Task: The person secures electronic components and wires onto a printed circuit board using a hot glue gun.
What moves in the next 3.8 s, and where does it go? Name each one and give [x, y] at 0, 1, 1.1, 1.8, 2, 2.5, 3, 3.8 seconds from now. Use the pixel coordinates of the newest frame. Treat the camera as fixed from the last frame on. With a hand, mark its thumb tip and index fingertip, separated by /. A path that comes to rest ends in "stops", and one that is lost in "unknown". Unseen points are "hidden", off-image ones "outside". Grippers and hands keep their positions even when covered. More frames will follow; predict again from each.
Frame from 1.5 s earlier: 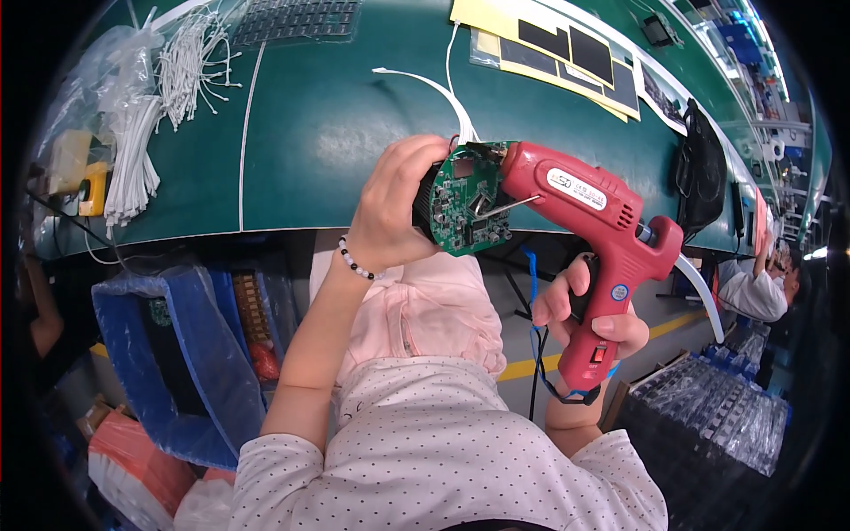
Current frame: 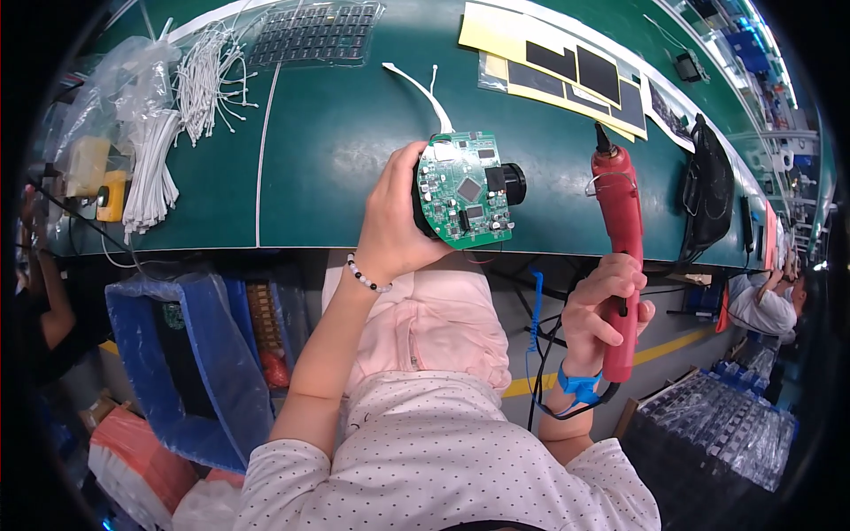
red hot glue gun: [622, 232] [611, 233] [609, 233] [613, 224] [614, 223] [614, 221] [616, 218] [618, 211]
right hand: [647, 309]/[641, 269] [588, 315]/[564, 256] [589, 315]/[565, 256] [595, 303]/[569, 234] [598, 303]/[571, 231] [599, 303]/[565, 248] [602, 298]/[566, 237] [610, 285]/[571, 244]

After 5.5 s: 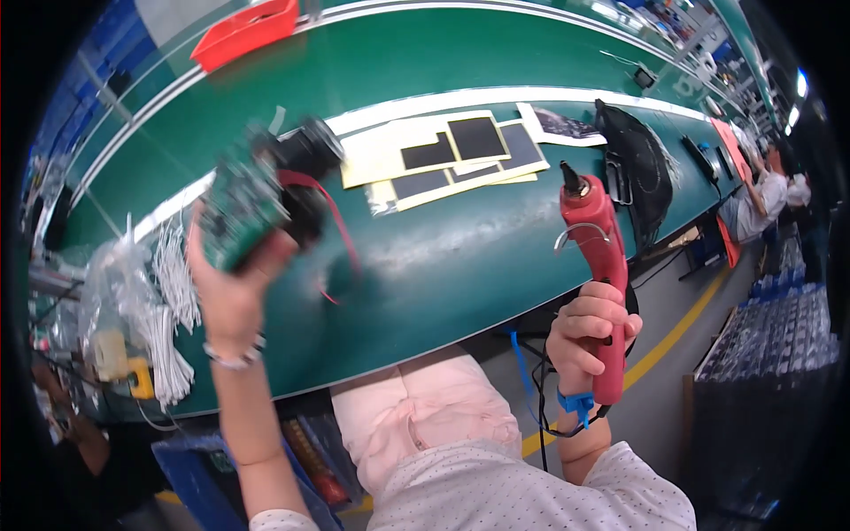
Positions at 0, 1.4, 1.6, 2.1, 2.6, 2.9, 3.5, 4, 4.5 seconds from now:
red hot glue gun: [600, 252] [613, 167] [611, 172] [609, 173] [601, 163] [613, 169] [606, 173] [608, 182] [653, 166]
green circuit board assembly with white wires: [255, 202] [452, 32] stops
stack of yellow sheets with black pads: [442, 157] [442, 157] [442, 154] [418, 161] [366, 168] stops
black and white paper card: [560, 126] [560, 126] [560, 126] [560, 126] [560, 126] [560, 126] [550, 124] [556, 118] [527, 69]
left hand: [287, 240]/[242, 186] [522, 157]/[534, 124] [538, 171]/[542, 127] [498, 178]/[499, 137] [437, 181]/[440, 133] [508, 153]/[520, 123] [547, 152]/[548, 132] [532, 140]/[543, 128] [507, 70]/[511, 74]
right hand: [637, 324]/[621, 303] [594, 188]/[591, 163] [593, 189]/[591, 167] [592, 194]/[587, 172] [585, 183]/[582, 161] [594, 188]/[594, 162] [586, 190]/[587, 169] [586, 193]/[593, 165] [624, 187]/[626, 149]

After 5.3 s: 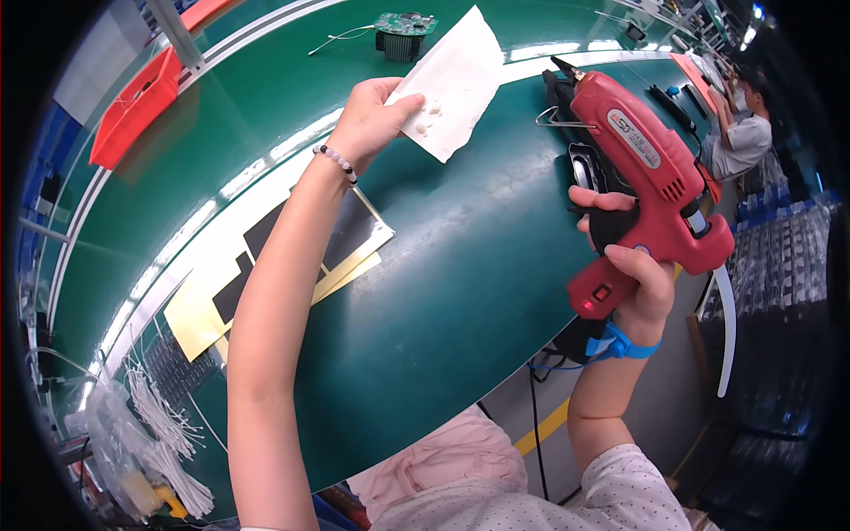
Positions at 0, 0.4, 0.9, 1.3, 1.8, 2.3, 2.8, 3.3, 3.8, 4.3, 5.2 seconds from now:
red hot glue gun: [656, 196] [644, 197] [606, 198] [560, 219] [540, 222] [540, 224] [540, 221] [541, 214] [525, 208] [513, 268] [513, 268]
green circuit board assembly: hidden hidden hidden hidden hidden hidden hidden hidden hidden outside [295, 519]
black and white paper card: [449, 86] [473, 152] [468, 165] [457, 162] [463, 163] [446, 170] stops
left hand: [427, 95]/[427, 92] [438, 176]/[439, 171] [446, 207]/[433, 189] [432, 205]/[432, 177] [452, 217]/[448, 191] [422, 207]/[422, 188] [415, 234]/[414, 213] [406, 259]/[404, 239] [401, 276]/[396, 255] [294, 510]/[279, 510] [288, 505]/[297, 513]
right hand: [617, 253]/[614, 173] [610, 250]/[599, 179] [578, 247]/[564, 195] [539, 253]/[531, 213] [522, 254]/[517, 222] [522, 252]/[540, 227] [533, 282]/[561, 249] [528, 253]/[544, 240] [516, 272]/[551, 239] [389, 462]/[384, 450] [316, 472]/[276, 473]

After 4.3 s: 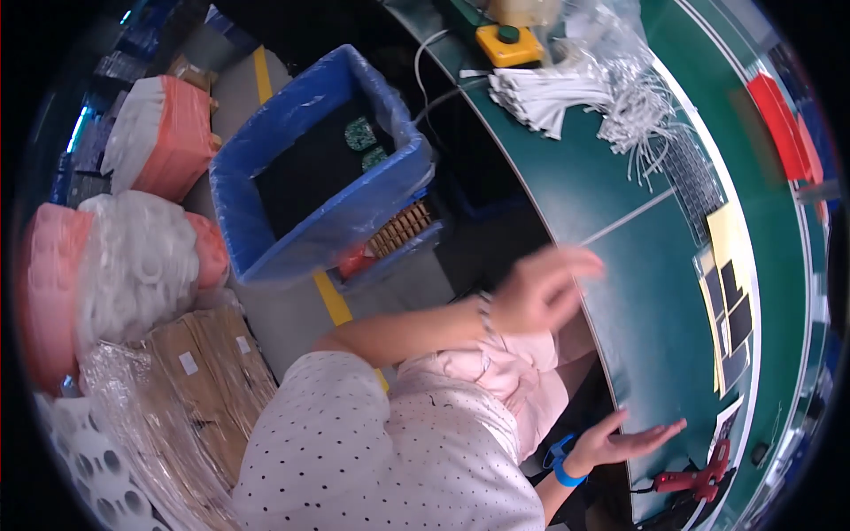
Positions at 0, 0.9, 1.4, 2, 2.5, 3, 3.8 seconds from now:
green circuit board assembly: [375, 159] [361, 168] [356, 167] [642, 241] [671, 319] [649, 279] [652, 282]
green circuit board assembly: [359, 134] [359, 134] [359, 134] [359, 134] [347, 104] hidden hidden
left hand: [575, 283]/[595, 273] [378, 162]/[359, 167] [368, 149]/[365, 159] [597, 242]/[605, 202] [354, 94]/[344, 92] [474, 152]/[481, 154] [518, 174]/[518, 178]
right hand: [635, 409]/[677, 423] [567, 293]/[593, 256] [565, 293]/[588, 258] [582, 271]/[663, 276] [695, 332]/[681, 320] [673, 279]/[653, 290] [664, 335]/[663, 325]

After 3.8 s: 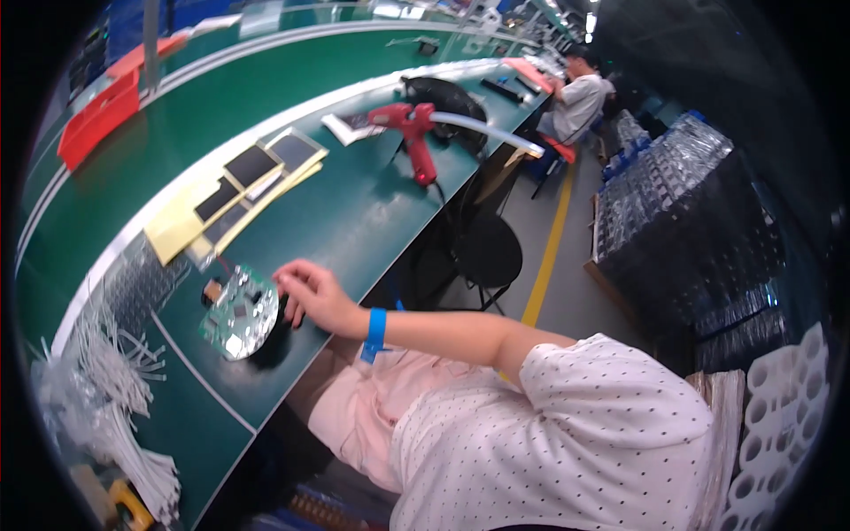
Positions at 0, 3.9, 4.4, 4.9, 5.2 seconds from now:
left hand: [219, 420]/[222, 416] [188, 339]/[200, 357] [196, 340]/[196, 350] [184, 343]/[202, 358] [189, 347]/[167, 374]

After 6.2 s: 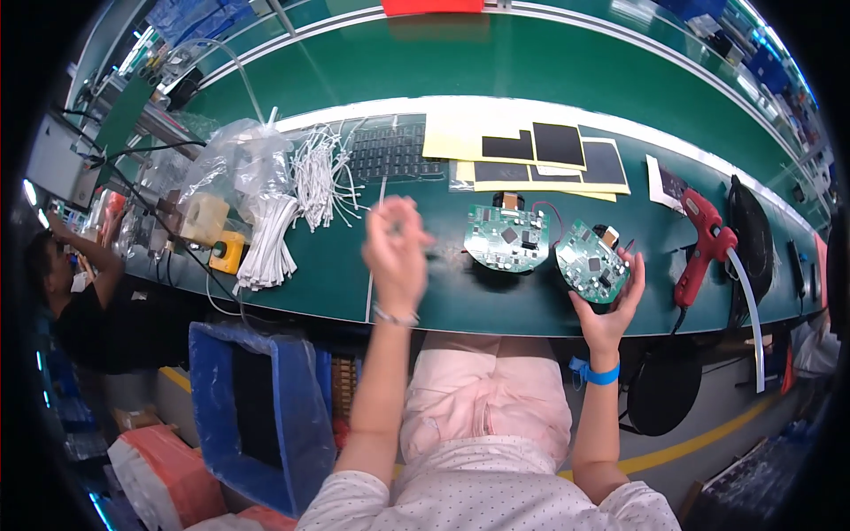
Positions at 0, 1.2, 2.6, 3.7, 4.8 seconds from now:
left hand: [411, 211]/[402, 200] [388, 153]/[390, 141] [430, 182]/[429, 171] [417, 146]/[416, 147] [429, 160]/[430, 162]

